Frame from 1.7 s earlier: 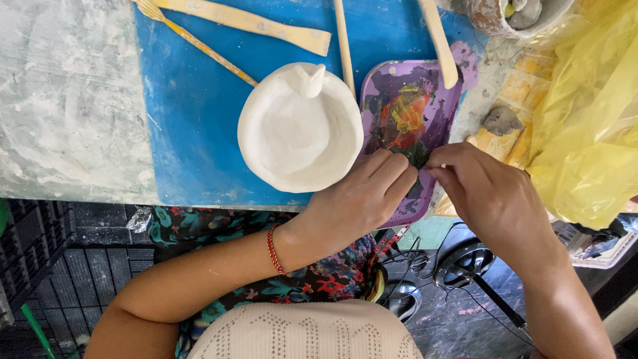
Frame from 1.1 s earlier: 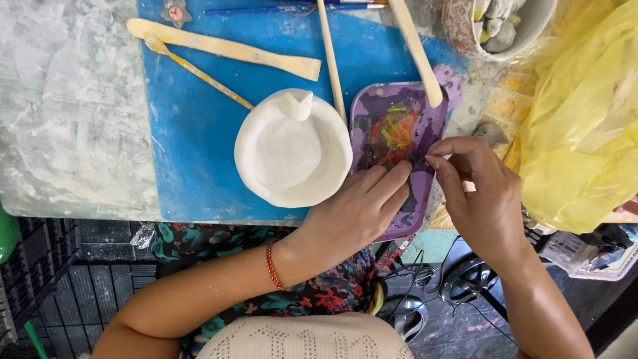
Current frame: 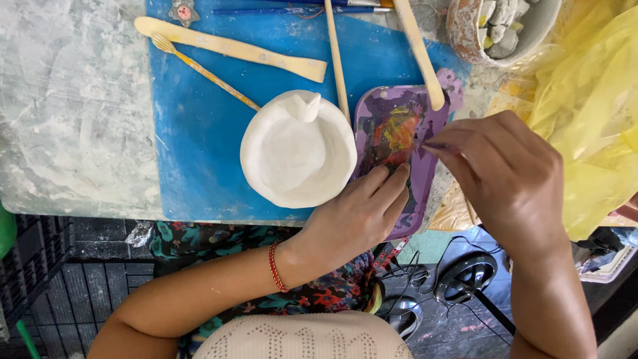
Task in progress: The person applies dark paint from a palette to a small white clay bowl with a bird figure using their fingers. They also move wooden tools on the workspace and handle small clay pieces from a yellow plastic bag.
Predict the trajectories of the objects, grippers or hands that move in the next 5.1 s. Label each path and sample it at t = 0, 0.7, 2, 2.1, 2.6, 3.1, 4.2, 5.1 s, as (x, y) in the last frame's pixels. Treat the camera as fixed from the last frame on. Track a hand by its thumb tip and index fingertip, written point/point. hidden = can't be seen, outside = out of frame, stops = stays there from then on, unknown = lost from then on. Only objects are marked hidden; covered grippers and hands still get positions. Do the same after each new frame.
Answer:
purple paint palette tray: (399, 160) (399, 170) (399, 170) (399, 170) (399, 170) (408, 167) (418, 156) (416, 156)
strip of dried purple paint: (437, 148) (493, 197) outside outside outside hidden hidden hidden
curved wooden sculpting tool: (416, 43) (416, 43) (416, 43) (416, 43) (416, 43) (435, 56) (448, 69) (445, 67)
left hand: (385, 207)/(394, 184) (411, 217)/(413, 200) (500, 266)/(487, 252) (473, 277)/(445, 268) (386, 260)/(378, 251) (366, 256)/(349, 245) (349, 241)/(348, 238) (345, 238)/(347, 234)
right hand: (429, 146)/(443, 140) (489, 190)/(492, 188) outside (631, 203)/outside (437, 206)/(449, 188) (423, 240)/(420, 217) (435, 228)/(414, 204) (421, 228)/(412, 204)

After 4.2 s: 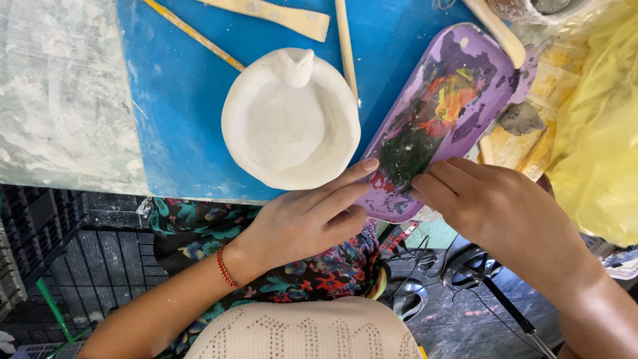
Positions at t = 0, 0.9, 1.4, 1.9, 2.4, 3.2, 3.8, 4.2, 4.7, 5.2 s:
left hand: (352, 217)/(350, 214) (347, 214)/(349, 209) (353, 216)/(349, 191) (357, 221)/(351, 216) (359, 218)/(354, 214) (359, 220)/(353, 215) (359, 218)/(351, 212) (355, 221)/(353, 213) (357, 223)/(351, 213) (360, 220)/(357, 210)
right hand: (448, 207)/(425, 179) (432, 206)/(424, 179) (411, 204)/(424, 184) (375, 198)/(393, 191) (378, 199)/(394, 188) (370, 200)/(394, 184) (378, 203)/(380, 183) (372, 201)/(377, 187) (381, 191)/(389, 173) (368, 193)/(383, 177)

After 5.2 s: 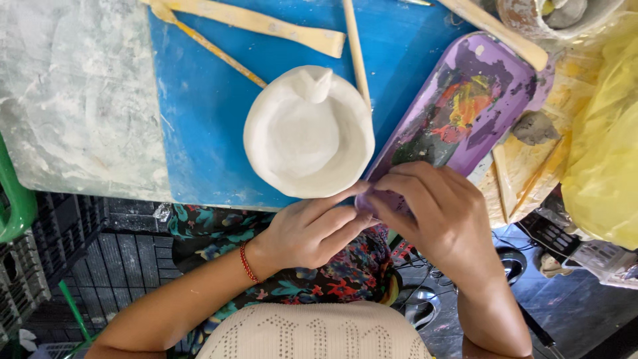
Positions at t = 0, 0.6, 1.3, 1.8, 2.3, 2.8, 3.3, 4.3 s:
right hand: (375, 199)/(389, 183) (372, 199)/(393, 186) (371, 196)/(390, 183) (372, 195)/(393, 180) (376, 192)/(386, 186) (418, 175)/(434, 171) (428, 183)/(451, 186) (387, 189)/(396, 180)

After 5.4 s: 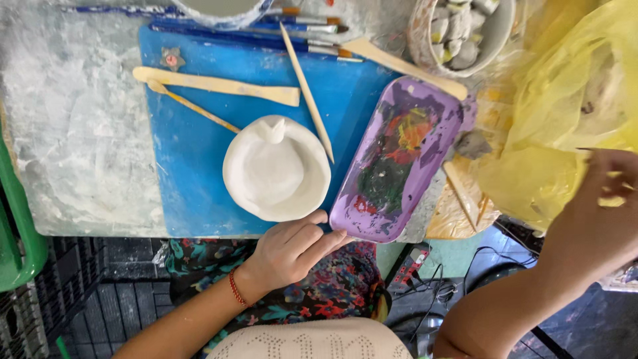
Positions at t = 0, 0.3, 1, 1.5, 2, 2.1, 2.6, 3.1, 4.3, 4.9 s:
right hand: (597, 169)/(595, 166) (570, 162)/(580, 153) (412, 108)/(410, 103) (396, 107)/(394, 97) (338, 76)/(342, 69) (337, 75)/(344, 70) outside (616, 167)/outside (341, 214)/(363, 198) (341, 211)/(357, 203)

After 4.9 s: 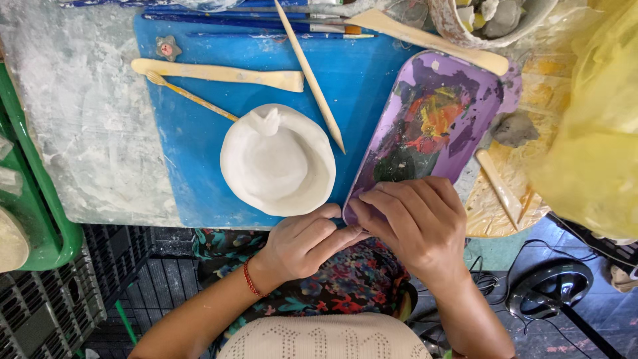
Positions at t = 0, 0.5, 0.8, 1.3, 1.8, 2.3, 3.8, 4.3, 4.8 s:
left hand: (360, 239)/(357, 226) (358, 234)/(354, 224) (358, 234)/(354, 226) (363, 234)/(358, 225) (363, 234)/(358, 225) (371, 233)/(367, 220) (361, 240)/(360, 227) (356, 241)/(356, 225) (345, 241)/(351, 227)
right hand: (356, 203)/(372, 196) (360, 206)/(362, 193) (361, 201)/(367, 196) (371, 191)/(381, 187) (364, 192)/(374, 179) (395, 187)/(405, 179) unknown

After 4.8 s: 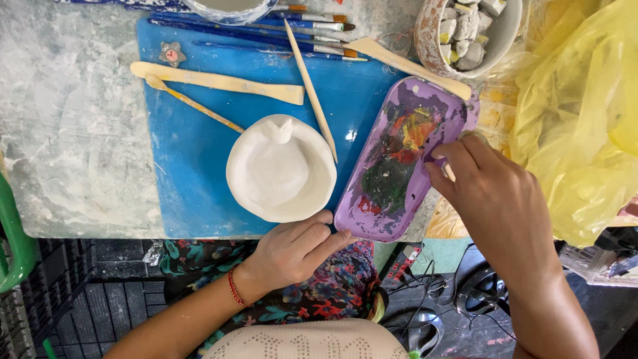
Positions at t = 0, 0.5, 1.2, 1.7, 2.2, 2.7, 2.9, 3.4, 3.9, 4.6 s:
right hand: (428, 166)/(445, 161) (423, 171)/(438, 164) (427, 168)/(442, 162) (427, 163)/(441, 164) (454, 154)/(465, 151) (573, 185)/(580, 180) (619, 198)/(617, 190) (593, 206)/(605, 199) (392, 227)/(411, 197) (397, 226)/(403, 209)

